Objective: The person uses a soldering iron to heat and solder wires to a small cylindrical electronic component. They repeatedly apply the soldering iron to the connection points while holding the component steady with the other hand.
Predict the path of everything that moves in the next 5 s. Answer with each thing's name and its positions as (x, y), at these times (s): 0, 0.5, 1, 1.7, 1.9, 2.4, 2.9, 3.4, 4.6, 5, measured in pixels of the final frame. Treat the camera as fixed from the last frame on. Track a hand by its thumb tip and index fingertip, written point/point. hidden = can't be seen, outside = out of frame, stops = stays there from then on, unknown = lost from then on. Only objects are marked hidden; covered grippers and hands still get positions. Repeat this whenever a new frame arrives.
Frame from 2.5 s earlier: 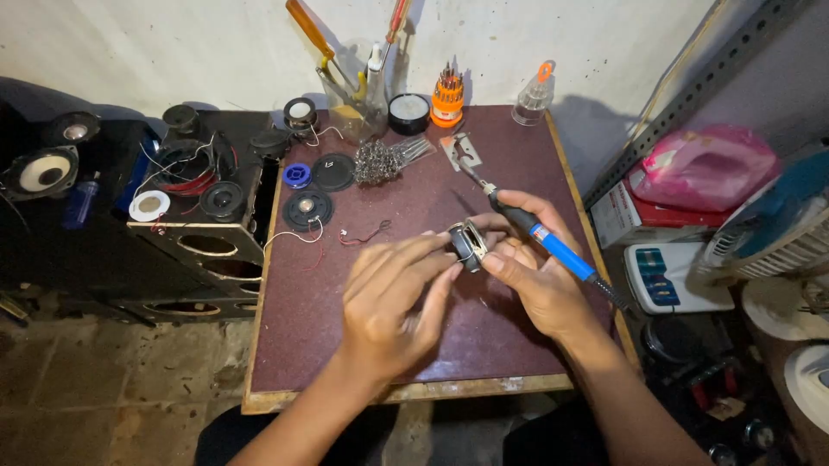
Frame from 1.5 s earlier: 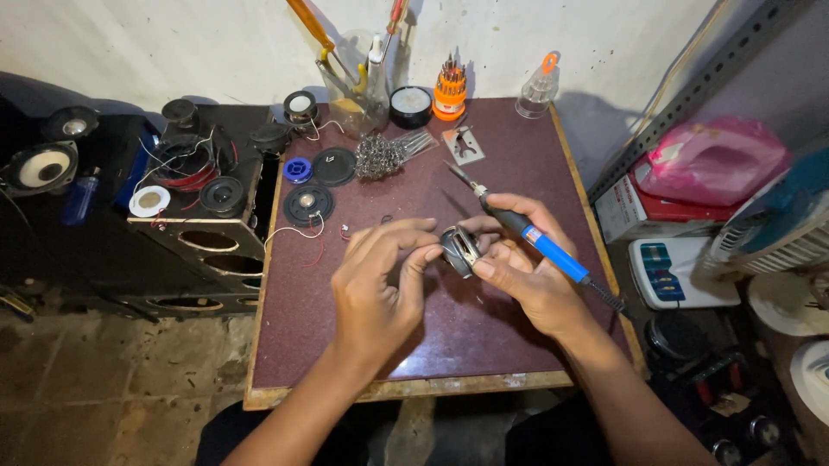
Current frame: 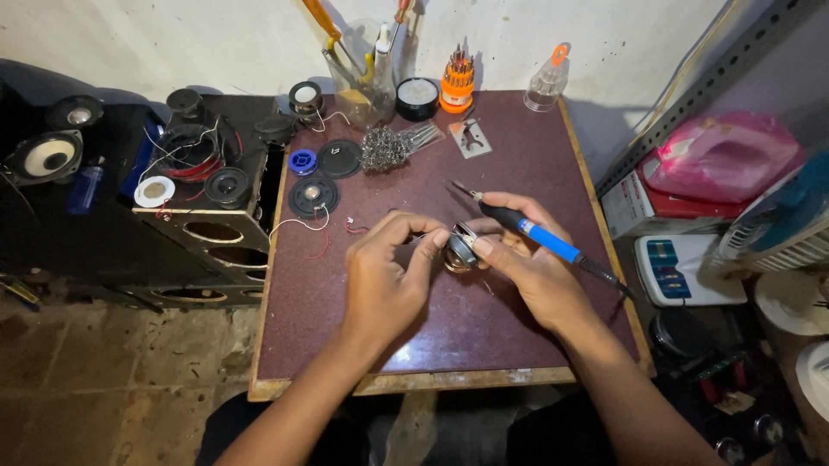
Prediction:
blue soldering iron: (522, 225) (519, 224) (529, 227) (629, 201) (613, 205) (600, 219) (577, 286) (573, 293) (620, 262) (625, 252)
short piece of solder wire: hidden (417, 238) (417, 240) (418, 240) (419, 240) (421, 240) (454, 232) (452, 234) (439, 219) hidden
left hand: (441, 232)/(442, 238) (436, 229)/(439, 234) (440, 227)/(442, 230) (440, 232)/(443, 233) (441, 230)/(443, 234) (444, 230)/(446, 233) (444, 241)/(445, 241) (445, 245)/(443, 245) (426, 228)/(427, 232) (412, 230)/(407, 229)
right hand: (473, 245)/(484, 199) (468, 240)/(483, 199) (477, 226)/(497, 194) (612, 186)/(592, 192) (592, 187)/(584, 201) (579, 206)/(564, 201) (546, 267)/(548, 247) (539, 275)/(542, 256) (604, 249)/(612, 223) (609, 238)/(610, 217)

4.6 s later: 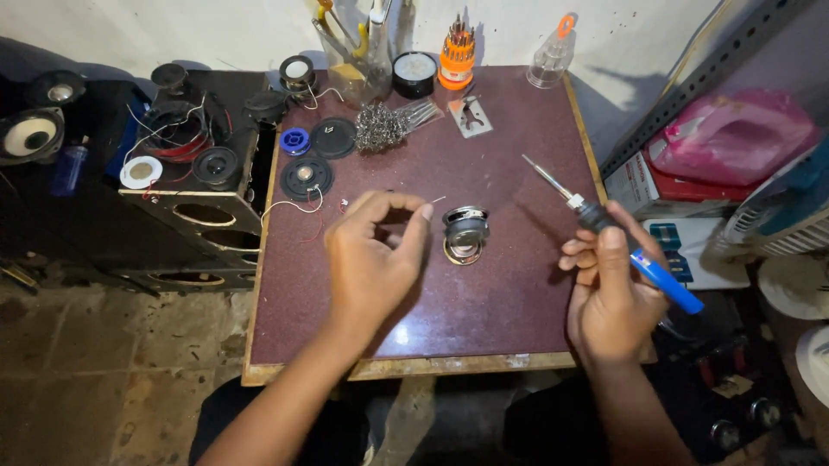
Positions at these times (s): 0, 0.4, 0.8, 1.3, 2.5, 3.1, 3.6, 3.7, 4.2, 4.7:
blue soldering iron: (624, 246) (630, 235) (638, 239) (629, 236) (570, 262) (559, 272) (603, 223) (623, 202) (533, 211) (558, 254)
red and black wire with white connector: (348, 205) (348, 205) (348, 205) (376, 194) (485, 309) (466, 280) (390, 241) (386, 228) (406, 239) (425, 227)
short piece of solder wire: (435, 201) hidden hidden hidden (406, 191) stops
left hand: (423, 211)/(423, 214) (409, 213)/(404, 211) (337, 183)/(339, 174) (386, 207)/(379, 185) (496, 289)/(506, 274) (486, 296)/(486, 285) (435, 225)/(435, 217) (430, 211)/(432, 206) (433, 223)/(436, 222) (460, 213)/(467, 217)
right hand: (609, 232)/(617, 205) (614, 221)/(615, 199) (622, 223)/(624, 201) (614, 221)/(617, 200) (517, 270)/(538, 229) (499, 270)/(519, 240) (569, 220)/(575, 182) (601, 197)/(602, 160) (508, 207)/(510, 171) (530, 248)/(538, 211)

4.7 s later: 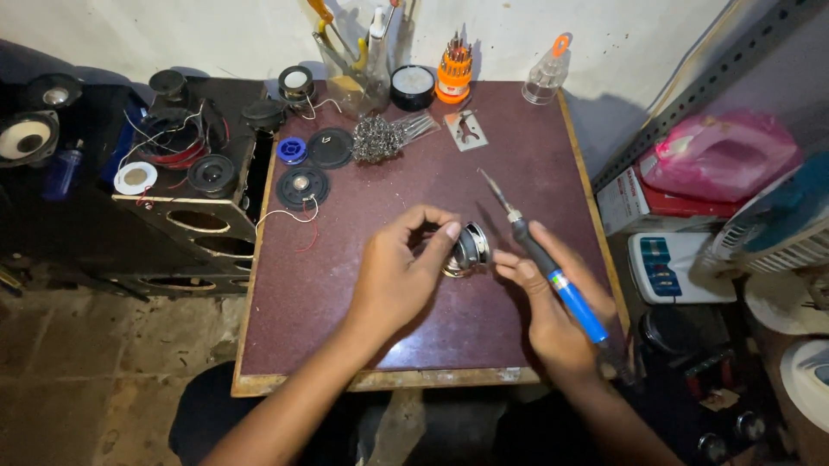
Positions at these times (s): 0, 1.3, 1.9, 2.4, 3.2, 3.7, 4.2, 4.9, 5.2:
blue soldering iron: (551, 271) (600, 247) (602, 268) (598, 299) (591, 305) (598, 303) stops
left hand: (455, 228)/(462, 232) (464, 241)/(469, 235) (463, 236)/(469, 236) (463, 235)/(469, 237) (465, 242)/(469, 233) (457, 239)/(460, 233) (466, 244)/(469, 237) stops
right hand: (523, 264)/(532, 228) (569, 238)/(577, 205) (569, 257)/(571, 226) (560, 280)/(565, 256) (549, 281)/(556, 266) (558, 276)/(565, 261) (558, 279)/(565, 262) stops

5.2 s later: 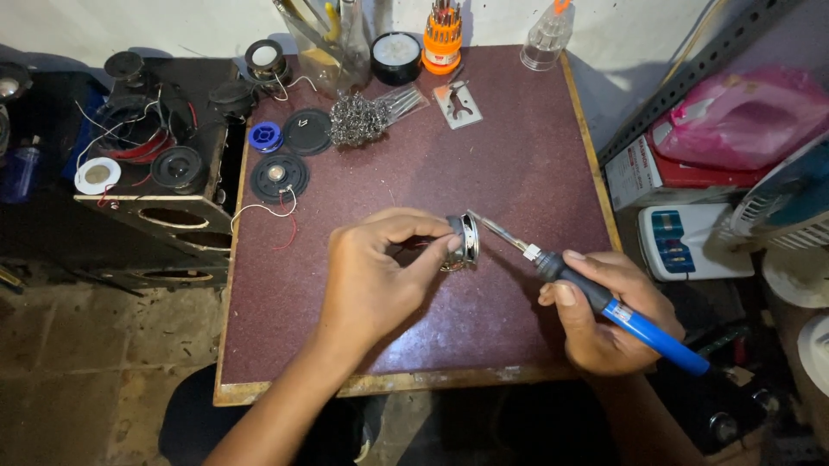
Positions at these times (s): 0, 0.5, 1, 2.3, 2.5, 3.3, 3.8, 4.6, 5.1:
blue soldering iron: (606, 306) (605, 307) (604, 307) (544, 256) (537, 244) (513, 239) (582, 218) (594, 242) (630, 206)
small round metal-rimmed speaker: (464, 239) (465, 239) (465, 238) (460, 240) (456, 241) (446, 246) (458, 247) stops
red and black wire with white connector: (416, 246) (418, 246) (421, 246) (423, 268) (415, 262) (397, 260) (404, 255) (419, 250) (423, 248)
left hand: (454, 238)/(454, 238) (457, 239)/(457, 236) (454, 240)/(456, 239) (458, 272)/(463, 236) (455, 264)/(450, 223) (439, 249)/(444, 235) (441, 241)/(444, 235) (446, 249)/(447, 244) (450, 245)/(451, 237)
right hand: (563, 281)/(572, 256) (564, 283)/(573, 258) (563, 284)/(571, 257) (485, 253)/(502, 220) (479, 241)/(493, 208) (454, 229)/(470, 201) (547, 206)/(554, 167) (572, 223)/(561, 208) (627, 190)/(593, 180)

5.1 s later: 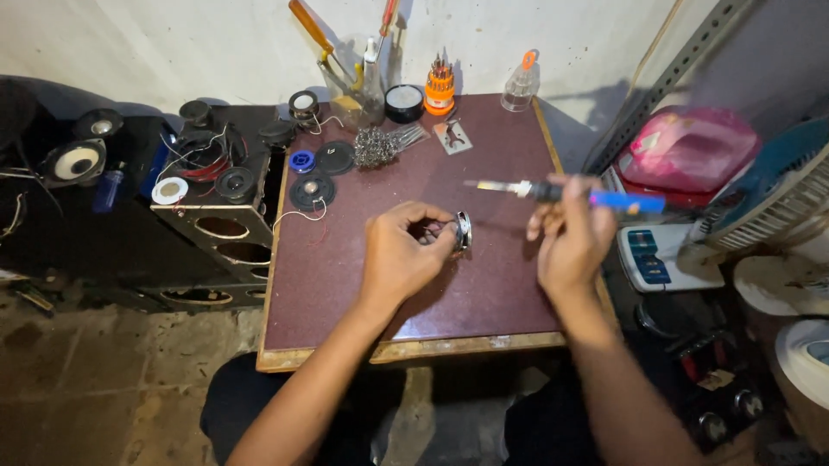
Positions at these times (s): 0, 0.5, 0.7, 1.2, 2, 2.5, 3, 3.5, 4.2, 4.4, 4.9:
blue soldering iron: (583, 195) (571, 130) (552, 147) (546, 171) (558, 176) (558, 177) (559, 176) (556, 178) (536, 184) stops
red and black wire with white connector: (430, 232) (424, 233) (420, 231) (425, 224) (420, 228) (427, 228) (422, 224) (423, 218) (407, 212) (403, 210) (423, 220)
left hand: (451, 229)/(451, 223) (444, 227)/(445, 220) (440, 220)/(441, 216) (451, 218)/(453, 213) (440, 226)/(439, 225) (447, 229)/(445, 227) (441, 224)/(445, 222) (442, 223)/(446, 220) (439, 212)/(440, 205) (434, 207)/(435, 199) (446, 219)/(450, 216)
right hand: (577, 182)/(555, 180) (573, 110)/(538, 127) (556, 129)/(519, 135) (549, 156)/(518, 154) (560, 163)/(532, 156) (560, 165)/(531, 157) (562, 162)/(533, 156) (560, 165)/(532, 158) (532, 174)/(510, 167) (533, 173)/(510, 167) (538, 170)/(515, 165)

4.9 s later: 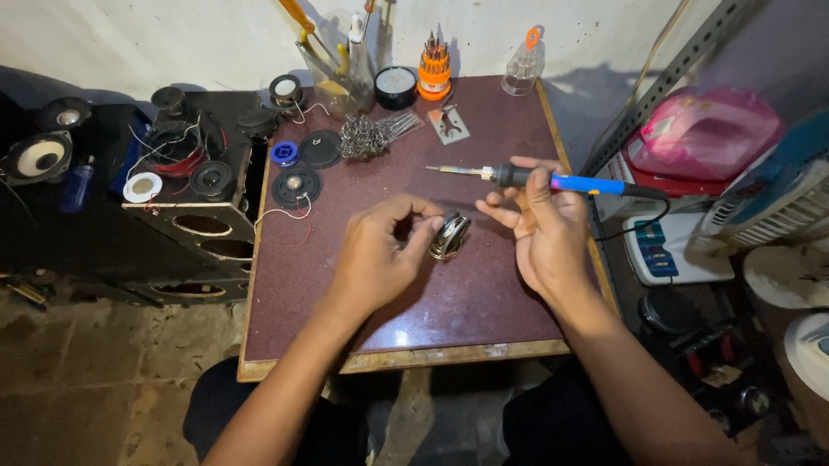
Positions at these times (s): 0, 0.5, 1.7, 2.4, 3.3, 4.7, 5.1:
blue soldering iron: (544, 180) (539, 181) (537, 184) (536, 183) (588, 240) (578, 246) (578, 246)
right hand: (541, 168)/(516, 159) (534, 172)/(510, 162) (532, 173)/(507, 164) (531, 174)/(506, 165) (570, 233)/(559, 224) (558, 234)/(549, 225) (557, 234)/(548, 225)

